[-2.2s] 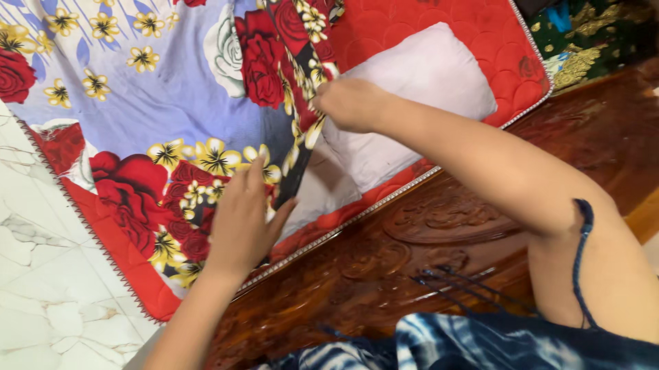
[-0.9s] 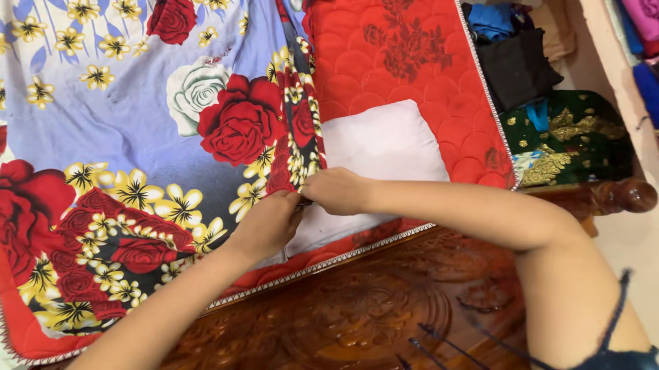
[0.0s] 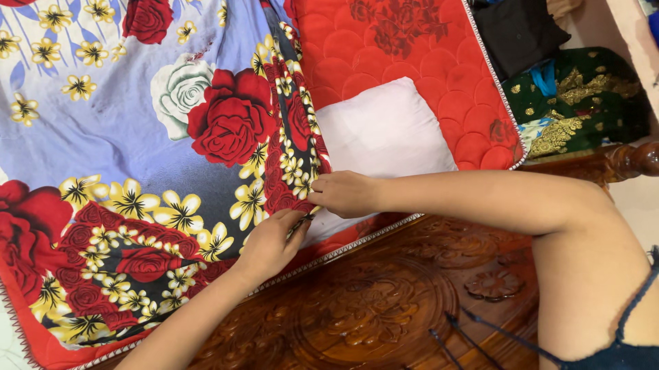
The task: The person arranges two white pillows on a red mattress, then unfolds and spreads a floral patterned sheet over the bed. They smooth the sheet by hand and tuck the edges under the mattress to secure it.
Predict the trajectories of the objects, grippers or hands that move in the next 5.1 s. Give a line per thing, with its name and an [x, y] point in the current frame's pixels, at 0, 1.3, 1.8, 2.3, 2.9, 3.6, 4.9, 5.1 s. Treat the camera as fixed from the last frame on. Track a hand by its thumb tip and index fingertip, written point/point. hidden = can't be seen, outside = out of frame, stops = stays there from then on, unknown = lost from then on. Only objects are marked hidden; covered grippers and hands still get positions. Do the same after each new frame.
floral patterned bed sheet: [154, 149] [169, 154] [177, 153] [177, 137] [204, 143] [270, 132] [328, 115] [338, 109]
left hand: [305, 226]/[304, 219] [303, 236]/[296, 221] [317, 181]/[311, 153] [307, 211]/[317, 191] [303, 229]/[302, 203] [419, 165]/[399, 125] [424, 181]/[420, 173] [429, 172]/[422, 158]
right hand: [325, 205]/[317, 200] [352, 129]/[354, 126] [329, 160]/[322, 154] [383, 86]/[383, 81] [369, 104]/[361, 97] [418, 114]/[418, 111] [496, 73]/[501, 68] [489, 84]/[493, 85]

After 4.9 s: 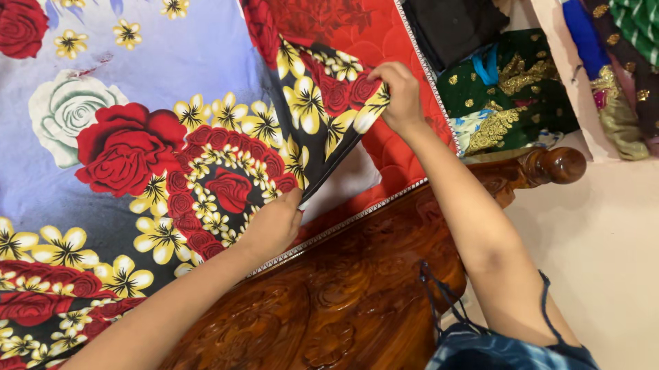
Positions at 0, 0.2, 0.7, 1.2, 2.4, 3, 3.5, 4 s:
floral patterned bed sheet: [154, 154] [157, 149] [188, 137] [211, 121] [322, 78] [344, 55] [350, 57] [338, 76]
left hand: [297, 211]/[295, 202] [299, 203]/[293, 186] [344, 145]/[334, 104] [345, 154]/[355, 136] [441, 91]/[461, 74] [450, 120]/[452, 104] [468, 132]/[461, 132] [471, 150]/[470, 148]
right hand: [369, 86]/[372, 80] [354, 102]/[358, 103] [338, 112]/[340, 105] [362, 96]/[363, 91] [420, 76]/[425, 61] [560, 35]/[560, 27] [531, 64]/[530, 53] [529, 98]/[531, 97]

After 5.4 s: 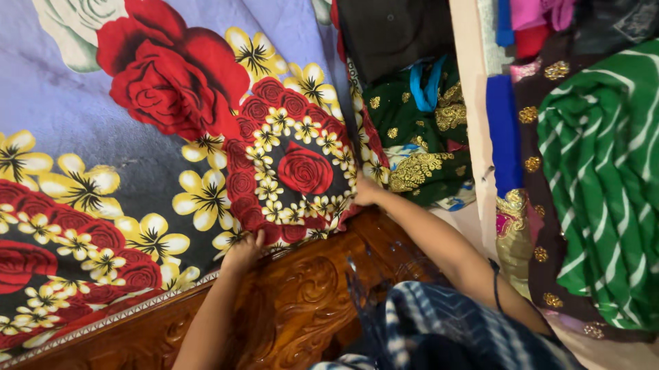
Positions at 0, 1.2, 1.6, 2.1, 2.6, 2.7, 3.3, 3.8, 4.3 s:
floral patterned bed sheet: [170, 144] [145, 107] [145, 119] [123, 149] [111, 172] [95, 186] outside outside [70, 210]
left hand: [262, 244]/[260, 230] [184, 117]/[156, 102] [173, 120]/[139, 102] [135, 195]/[88, 180] [188, 273]/[148, 252] [164, 265]/[146, 244] outside [6, 366]/[11, 352] [97, 289]/[92, 283]
right hand: [352, 201]/[359, 178] outside [232, 96]/[226, 63] [203, 178]/[194, 146] [284, 250]/[279, 231] [280, 238]/[278, 220] [167, 298]/[165, 279] [159, 300]/[164, 283] [168, 269]/[172, 269]

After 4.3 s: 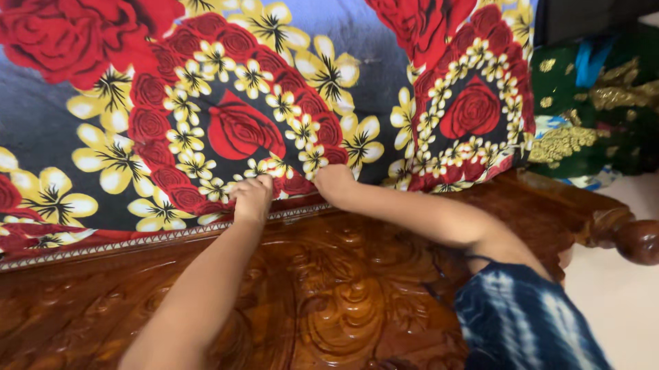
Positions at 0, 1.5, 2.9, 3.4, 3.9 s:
floral patterned bed sheet: [257, 108] [280, 111] [220, 113] outside outside
left hand: [258, 190]/[255, 184] [227, 97]/[223, 84] [87, 203]/[91, 189] outside outside
right hand: [328, 185]/[329, 187] [323, 56]/[331, 47] [271, 224]/[265, 200] [137, 300]/[135, 263] outside

